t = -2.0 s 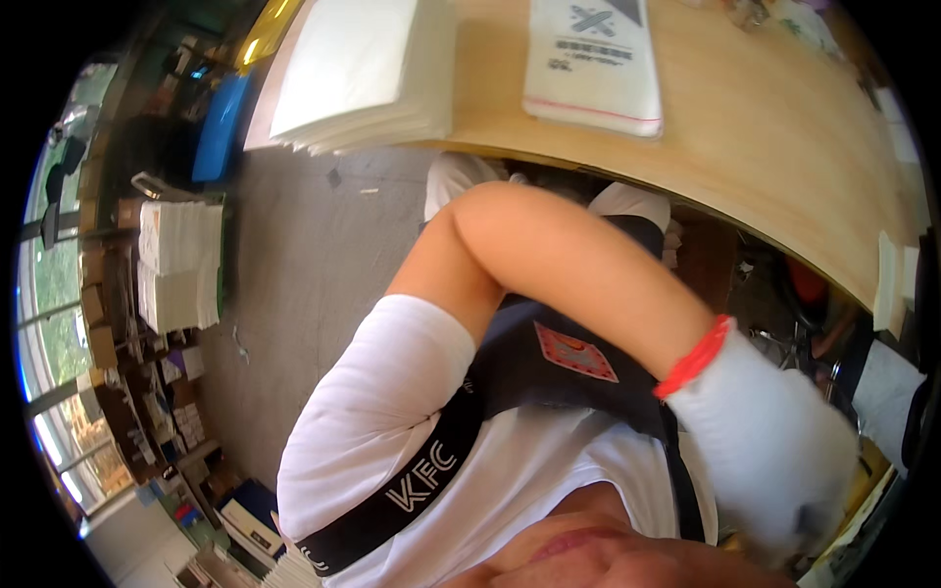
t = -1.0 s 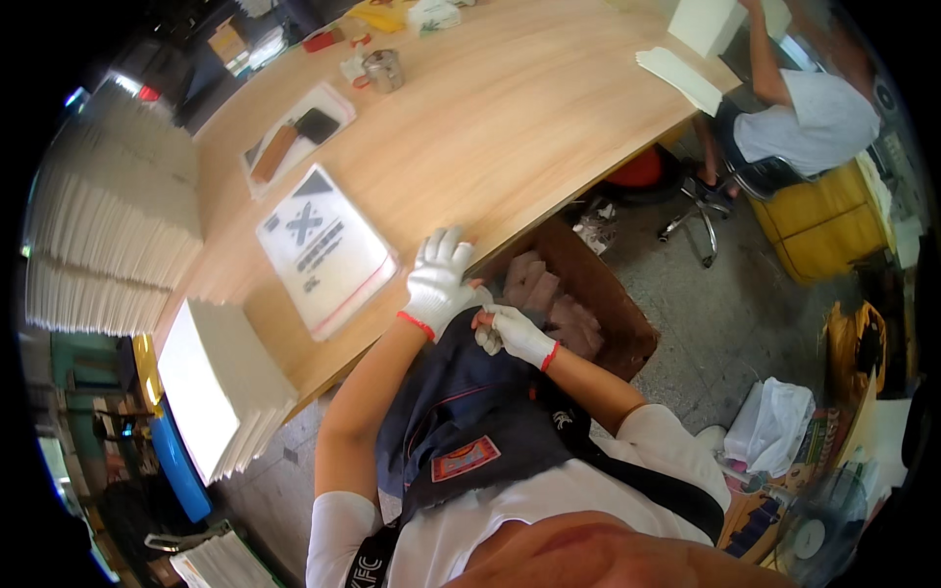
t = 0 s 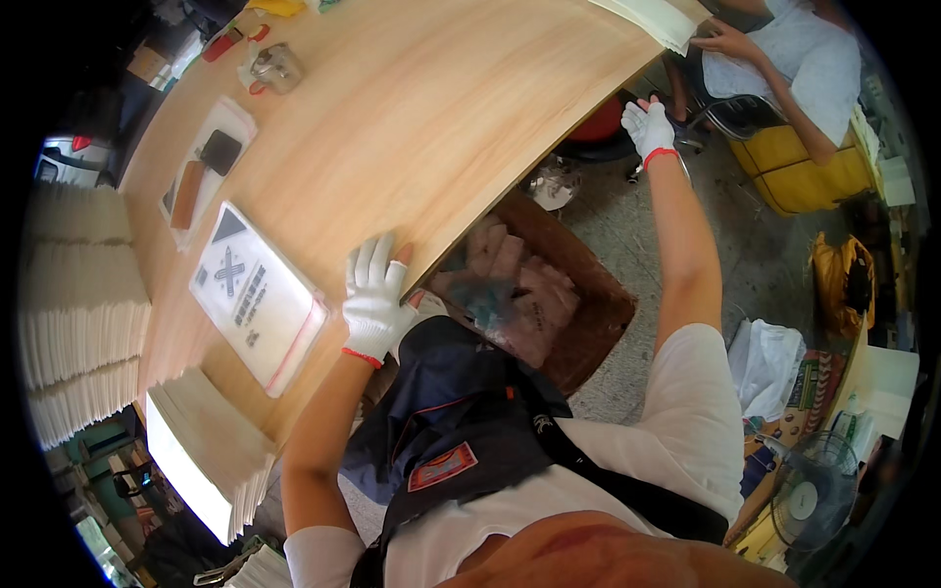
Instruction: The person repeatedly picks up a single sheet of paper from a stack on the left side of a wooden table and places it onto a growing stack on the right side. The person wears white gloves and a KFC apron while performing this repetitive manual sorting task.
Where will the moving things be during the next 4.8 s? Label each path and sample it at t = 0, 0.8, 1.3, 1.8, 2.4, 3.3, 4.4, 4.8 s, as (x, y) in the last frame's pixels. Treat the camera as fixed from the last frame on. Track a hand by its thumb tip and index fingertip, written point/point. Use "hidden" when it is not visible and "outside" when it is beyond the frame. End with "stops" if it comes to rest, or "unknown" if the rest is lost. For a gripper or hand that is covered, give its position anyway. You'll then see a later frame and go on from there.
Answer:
fanned stack of cream paper: (648, 18) (648, 18) (511, 82) (506, 92) (482, 106) (438, 147) stops
cream paper pad: hidden hidden hidden hidden hidden (451, 138) (374, 343) (362, 318)
left hand: (419, 299)/(408, 249) (417, 301)/(408, 250) (418, 301)/(410, 250) (418, 296)/(409, 248) (420, 292)/(409, 250) (403, 388)/(394, 371) (269, 346)/(265, 328) (257, 353)/(255, 341)
right hand: (652, 103)/(645, 97) (680, 88)/(680, 87) (599, 90)/(595, 100) (567, 70)/(579, 53) (542, 89)/(550, 68) (504, 188)/(506, 213) (457, 324)/(429, 301) (441, 325)/(430, 312)

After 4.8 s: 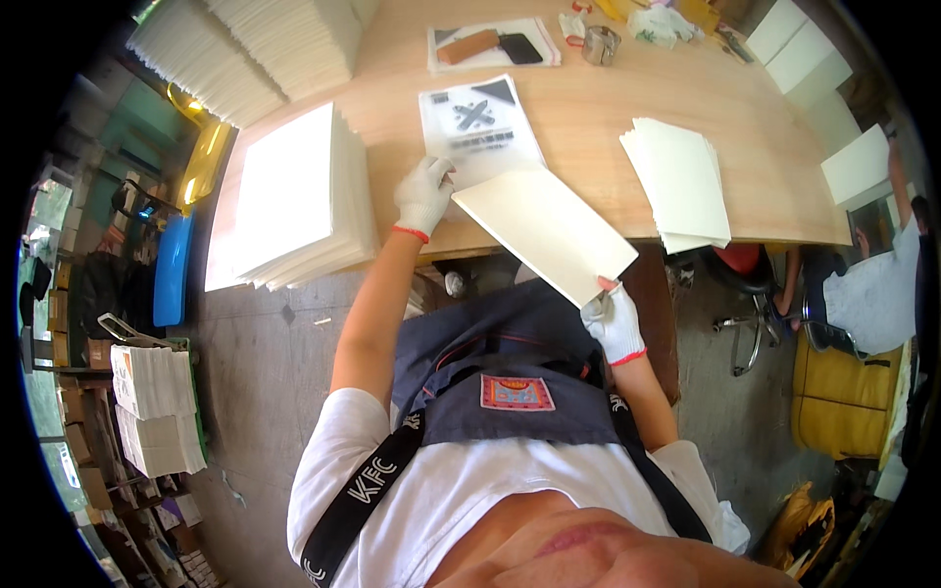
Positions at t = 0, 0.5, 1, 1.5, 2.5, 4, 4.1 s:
cream paper pad: (547, 231) (549, 226) (544, 244) (518, 247) (491, 190) (485, 199) (484, 200)
printed clear plastic sleeve: (479, 132) (479, 138) (483, 169) (496, 203) (491, 193) (485, 199) (484, 200)
left hand: (442, 180)/(450, 171) (452, 193)/(467, 179) (482, 219)/(487, 204) (535, 296)/(536, 281) (452, 275)/(460, 277) (451, 277)/(444, 276) (448, 276)/(440, 277)
right hand: (599, 280)/(594, 268) (595, 277)/(594, 263) (590, 304)/(578, 295) (548, 305)/(542, 296) (487, 288)/(492, 285) (550, 259)/(552, 251) (546, 257)/(552, 253)

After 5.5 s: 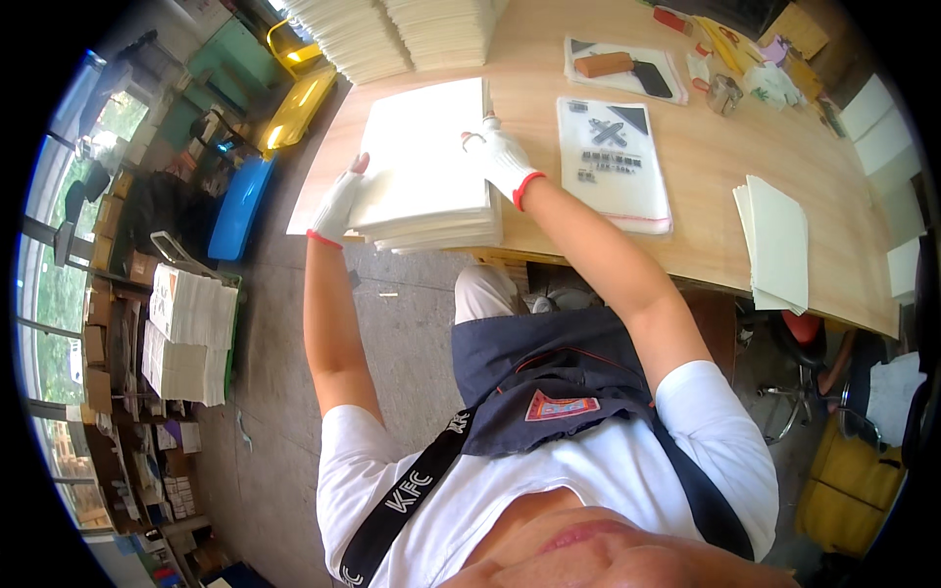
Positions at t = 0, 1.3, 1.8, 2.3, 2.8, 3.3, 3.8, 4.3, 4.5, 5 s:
cream paper pad: (778, 238) (770, 259) (740, 262) (653, 261) (659, 260) (654, 269) (656, 273) (631, 242) (621, 203) (620, 201)
printed clear plastic sleeve: (612, 162) (616, 161) (605, 160) (604, 154) (602, 158) (594, 173) (598, 186) (618, 214) (617, 191) (619, 201)
left hand: (364, 154)/(381, 165) (587, 211)/(592, 196) (566, 189)/(573, 183) (557, 182)/(569, 176) (571, 197)/(588, 184) (556, 217)/(570, 201) (603, 244)/(588, 224) (618, 305)/(622, 297) (606, 295)/(611, 290) (566, 274)/(569, 280)
right hand: (462, 130)/(490, 111) (771, 316)/(761, 316) (771, 325)/(770, 303) (687, 317)/(687, 299) (690, 313)/(689, 297) (692, 325)/(688, 304) (687, 341)/(678, 323) (647, 303)/(638, 295) (642, 272)/(628, 264) (581, 285)/(586, 278)

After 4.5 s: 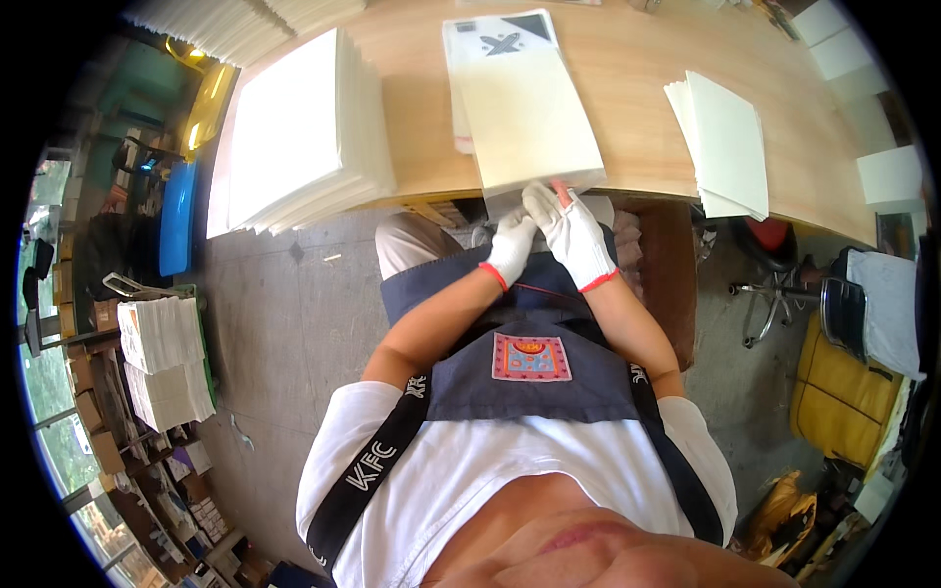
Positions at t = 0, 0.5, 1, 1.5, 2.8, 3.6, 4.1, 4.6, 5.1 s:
cream paper pad: (531, 121) (527, 119) (524, 124) (517, 136) (278, 127) stops
cream paper pad: hidden hidden hidden hidden (727, 142) (724, 162) (692, 172) (576, 182) (573, 187)
printed clear plastic sleeve: (525, 109) (527, 119) (523, 127) (517, 136) (278, 127) stops
left hand: (534, 221)/(541, 214) (481, 208)/(488, 214) (468, 211)/(466, 210) (472, 205)/(464, 213) (270, 248)/(266, 236) (491, 151)/(497, 135) (466, 124)/(478, 111) (461, 114)/(472, 109) (461, 138)/(480, 123)
right hand: (566, 192)/(550, 185) (499, 217)/(503, 208) (656, 285)/(657, 280) (581, 196)/(589, 193) (561, 121)/(545, 127) (707, 207)/(692, 210) (727, 230)/(727, 216) (631, 236)/(627, 219) (628, 242)/(622, 220)

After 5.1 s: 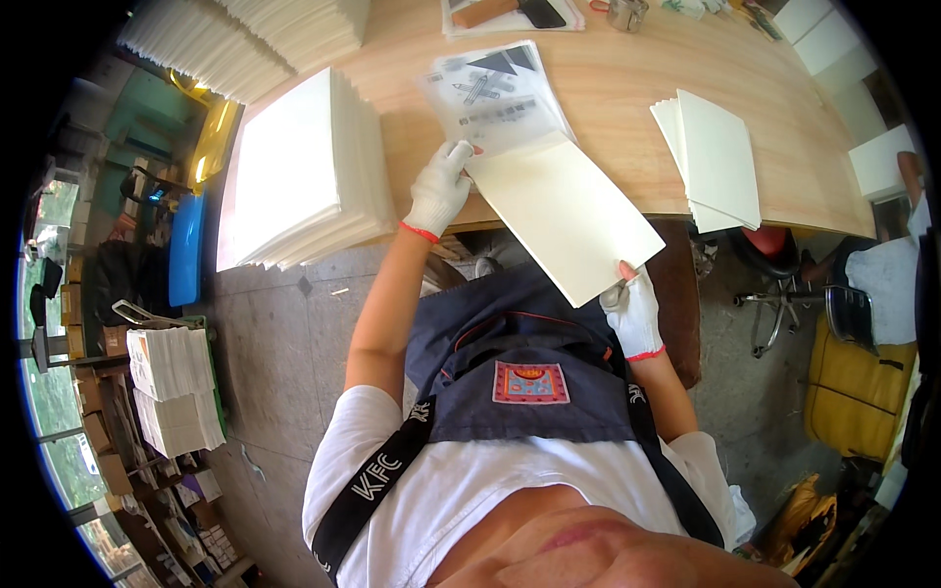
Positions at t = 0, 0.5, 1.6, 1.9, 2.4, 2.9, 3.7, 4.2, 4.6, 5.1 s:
cream paper pad: (566, 215) (566, 210) (515, 152) (517, 152) (517, 152) (513, 158) (502, 176) (316, 134) (284, 162) (284, 162)
printed clear plastic sleeve: (490, 115) (489, 119) (516, 154) (518, 154) (517, 154) (513, 161) (502, 176) (316, 134) (284, 162) (284, 162)
left hand: (458, 173)/(475, 158) (468, 187)/(471, 156) (493, 241)/(499, 246) (485, 241)/(493, 247) (481, 240)/(487, 245) (457, 249)/(456, 244) (454, 231)/(452, 237) (246, 226)/(255, 215) (264, 284)/(257, 267) (452, 259)/(458, 251)
right hand: (623, 265)/(617, 243) (621, 261)/(612, 243) (529, 248)/(520, 240) (496, 248)/(502, 239) (494, 251)/(498, 240) (668, 338)/(672, 336) (586, 215)/(596, 221) (409, 158)/(404, 171) (485, 159)/(469, 180) (699, 197)/(684, 198)

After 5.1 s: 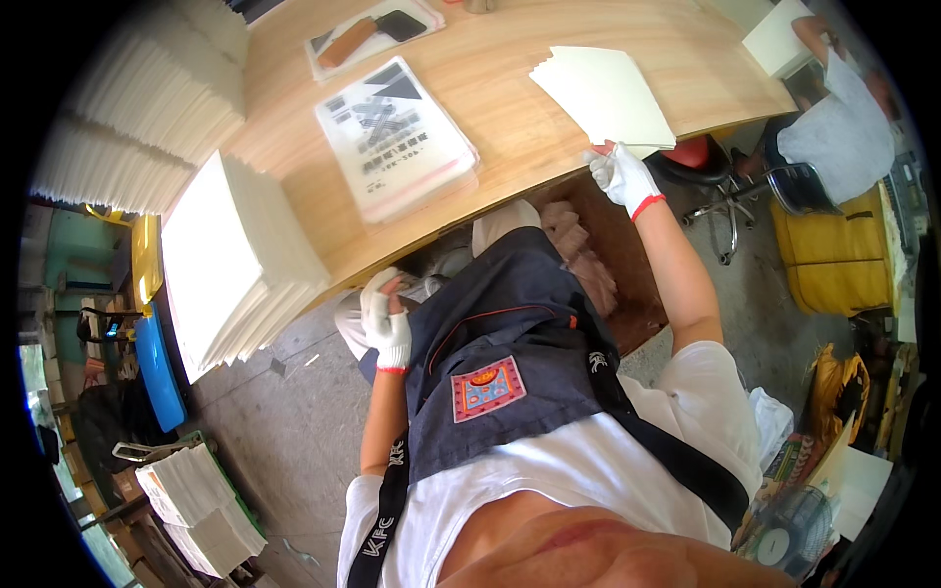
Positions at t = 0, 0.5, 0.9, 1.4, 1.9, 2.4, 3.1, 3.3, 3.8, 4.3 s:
cream paper pad: (610, 97) (620, 114) (629, 112) (495, 235) (493, 208) (488, 221) (475, 195) (486, 195) (496, 233) (489, 200)
printed clear plastic sleeve: (396, 141) (396, 141) (395, 136) (395, 135) (391, 134) (374, 142) (366, 146) (373, 145) (389, 143) (385, 148)
left hand: (395, 290)/(397, 280) (408, 201)/(401, 181) (391, 200)/(395, 183) (387, 210)/(394, 185) (369, 197)/(371, 189) (375, 206)/(381, 192) (369, 210)/(367, 197) (369, 198)/(367, 181) (384, 203)/(388, 187) (374, 202)/(382, 189)
right hand: (610, 140)/(596, 146) (630, 167)/(622, 177) (668, 161)/(666, 154) (577, 215)/(557, 205) (578, 210)/(560, 196) (570, 214)/(551, 200) (556, 198)/(542, 187) (569, 199)/(555, 186) (583, 210)/(561, 202) (573, 207)/(559, 196)

